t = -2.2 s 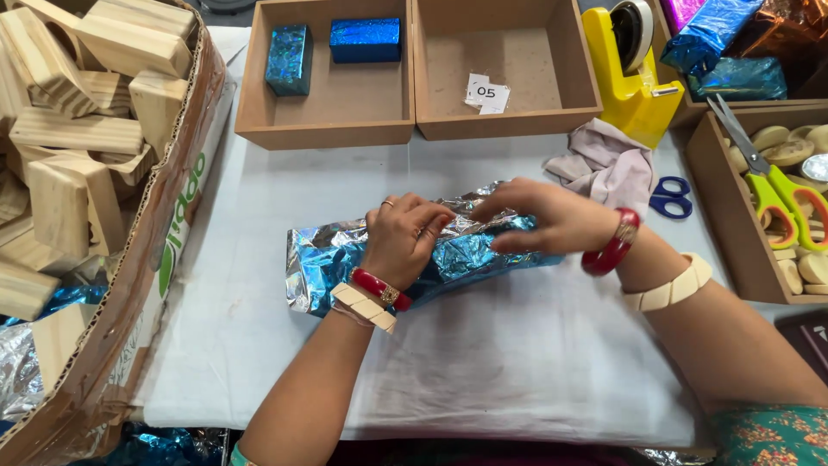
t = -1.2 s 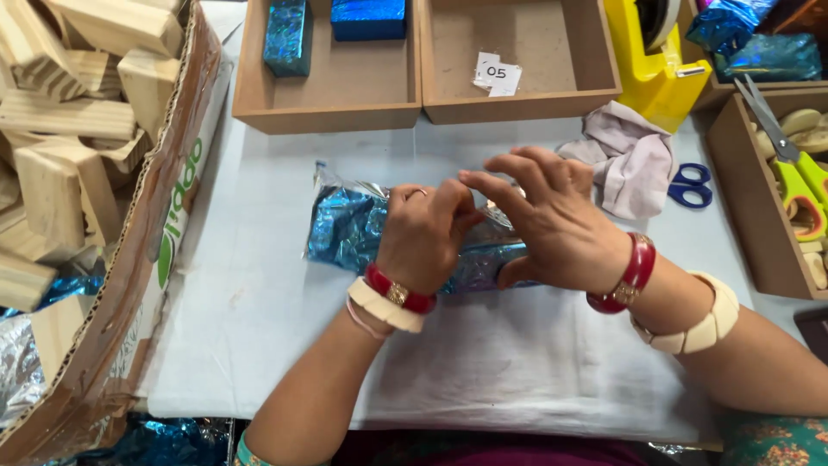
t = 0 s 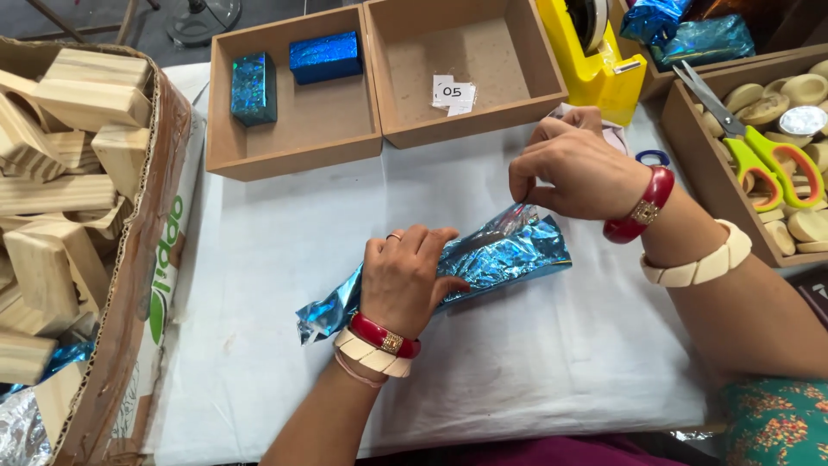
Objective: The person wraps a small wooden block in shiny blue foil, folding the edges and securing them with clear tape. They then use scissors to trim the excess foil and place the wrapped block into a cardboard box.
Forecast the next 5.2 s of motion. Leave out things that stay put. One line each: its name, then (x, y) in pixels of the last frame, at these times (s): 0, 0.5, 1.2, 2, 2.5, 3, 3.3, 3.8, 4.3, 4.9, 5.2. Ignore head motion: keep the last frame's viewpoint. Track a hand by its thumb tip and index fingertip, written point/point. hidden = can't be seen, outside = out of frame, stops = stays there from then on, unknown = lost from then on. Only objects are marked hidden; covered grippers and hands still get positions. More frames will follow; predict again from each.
block in shiny blue foil: (440, 272) (434, 273) (409, 280) (397, 285) (404, 284) (423, 280) (423, 282) (400, 275) stops
left hand: (466, 284)/(453, 234) (463, 281)/(443, 261) (429, 234)/(425, 236) (407, 226)/(401, 230) (421, 232)/(410, 225) (455, 256)/(459, 227) (472, 317)/(458, 221) (446, 274)/(443, 244) (450, 277)/(444, 248) (448, 275)/(440, 235) (432, 273)/(440, 240)
right hand: (524, 205)/(528, 204) (550, 231)/(538, 217) (484, 282)/(457, 238) (479, 306)/(432, 272) (476, 304)/(435, 262) (477, 233)/(447, 198) (505, 229)/(502, 221) (502, 236)/(505, 236) (473, 245)/(449, 232) (484, 243)/(465, 239) (490, 246)/(465, 237)

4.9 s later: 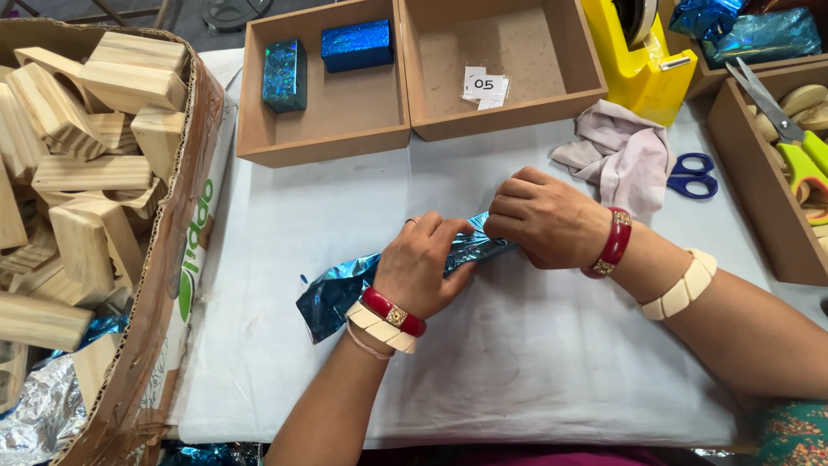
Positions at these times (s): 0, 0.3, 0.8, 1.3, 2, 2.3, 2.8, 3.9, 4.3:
left hand: (471, 268)/(465, 227) (455, 265)/(464, 231) (470, 272)/(474, 237) (465, 267)/(468, 248) (430, 296)/(425, 277) (433, 300)/(426, 220) (238, 236)/(252, 228) (445, 272)/(440, 265) (459, 264)/(434, 258)
right hand: (509, 237)/(490, 232) (516, 240)/(491, 230) (519, 242)/(496, 238) (507, 261)/(489, 238) (509, 256)/(504, 251) (510, 255)/(506, 250) (500, 266)/(498, 248) (498, 257)/(508, 246) (533, 230)/(523, 221)

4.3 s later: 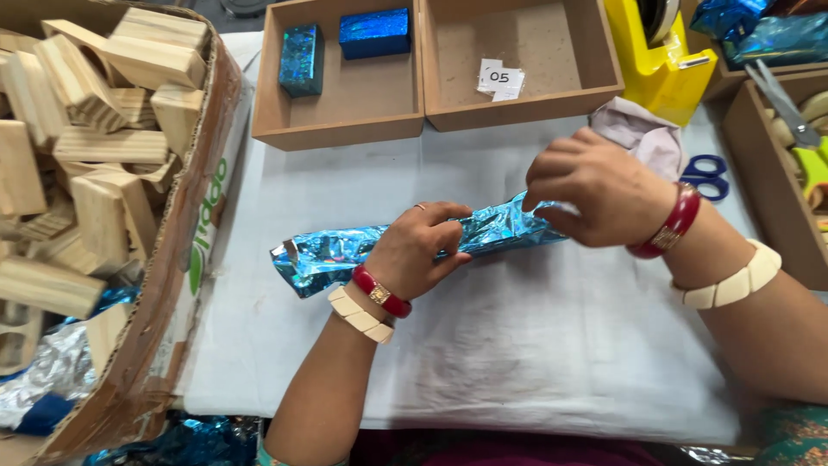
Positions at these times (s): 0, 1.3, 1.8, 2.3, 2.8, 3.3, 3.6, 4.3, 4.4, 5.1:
left hand: (467, 257)/(443, 249) (470, 246)/(487, 210) (468, 243)/(482, 215) (471, 238)/(478, 202) (478, 245)/(473, 224) (484, 245)/(481, 213) (478, 238)/(482, 212) (474, 233)/(484, 214) stops
right hand: (543, 226)/(533, 216) (559, 221)/(562, 221) (531, 248)/(489, 204) (510, 230)/(495, 207) (505, 218)/(499, 206) (508, 213)/(501, 208) (507, 209)/(501, 204) (616, 86)/(625, 71) (644, 66)/(674, 33) (684, 22)/(689, 36)

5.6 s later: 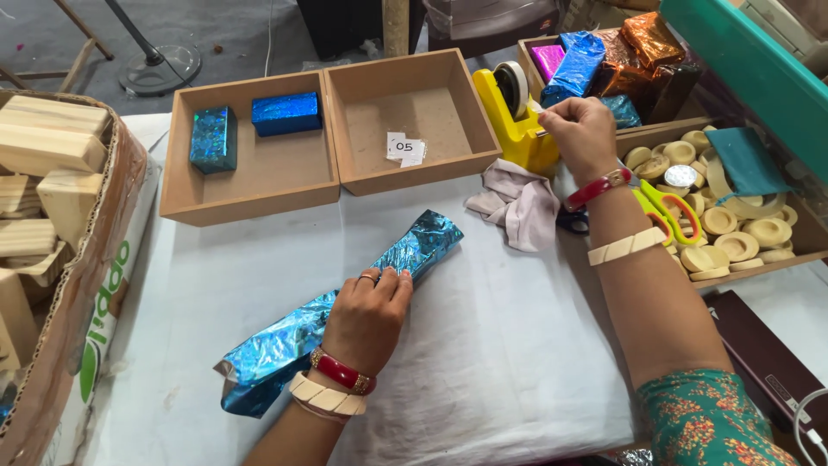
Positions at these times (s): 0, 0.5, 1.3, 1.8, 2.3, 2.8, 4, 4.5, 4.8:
piece of clear tape: (537, 110) (547, 134) (545, 139) (540, 142) (488, 181) (418, 269) (409, 276) (422, 281) (409, 277)
right hand: (545, 113)/(547, 118) (556, 134)/(557, 140) (543, 144)/(543, 150) (538, 144)/(544, 152) (495, 188)/(495, 193) (421, 266)/(434, 274) (416, 273)/(429, 272) (427, 280)/(450, 290) (416, 274)/(419, 284)

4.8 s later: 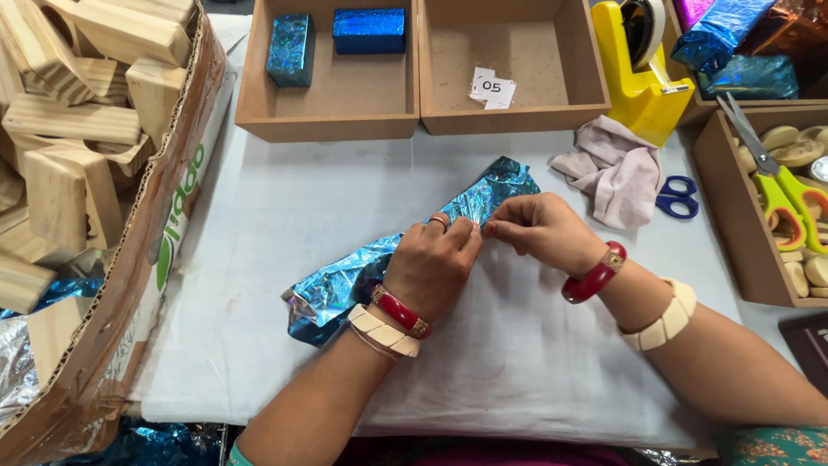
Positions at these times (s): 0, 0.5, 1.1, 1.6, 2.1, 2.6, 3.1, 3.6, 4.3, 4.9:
block in shiny blue foil: (414, 250) (413, 251) (413, 252) (414, 248) (415, 249) (414, 247) (468, 220) (495, 243) (501, 249) (489, 225)
left hand: (468, 243)/(471, 229) (468, 243)/(465, 242) (471, 244)/(465, 250) (463, 236)/(470, 218) (463, 238)/(470, 219) (471, 256)/(463, 193) (461, 222)/(469, 216) (504, 271)/(501, 221) (482, 268)/(499, 264) (426, 254)/(446, 239)
right hand: (490, 227)/(491, 237) (487, 221)/(500, 234) (485, 221)/(503, 229) (490, 219)/(510, 234) (502, 229)/(524, 243) (499, 224)/(537, 225) (507, 244)/(496, 224) (581, 155)/(543, 154) (584, 150)/(558, 146) (589, 143)/(581, 140)

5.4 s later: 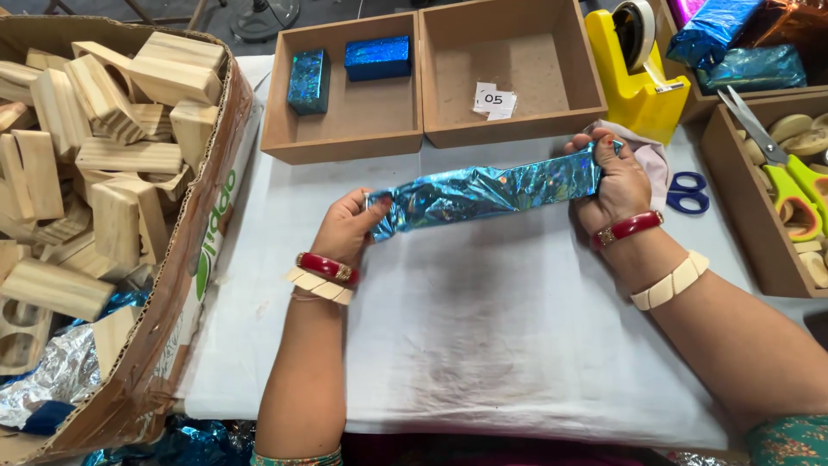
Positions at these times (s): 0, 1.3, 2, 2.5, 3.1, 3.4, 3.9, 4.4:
block in shiny blue foil: (492, 190) (485, 210) (506, 219) (509, 225) (511, 226) (505, 225) (491, 246) (495, 244)
pale pink cloth: (643, 158) (667, 169) (660, 167) stops
small foil scrap: hidden hidden hidden hidden hidden hidden (485, 222) (506, 187)
left hand: (384, 200)/(387, 203) (434, 250)/(423, 215) (454, 265)/(461, 255) (454, 261)/(453, 257) (448, 261)/(445, 258) (446, 243)/(462, 201) (440, 282)/(478, 228) (448, 286)/(454, 255)
right hand: (606, 135)/(597, 134) (578, 144)/(590, 126) (478, 250)/(474, 237) (501, 210)/(504, 205) (515, 196)/(512, 194) (490, 222)/(490, 218) (496, 216)/(497, 213) (520, 182)/(526, 181)

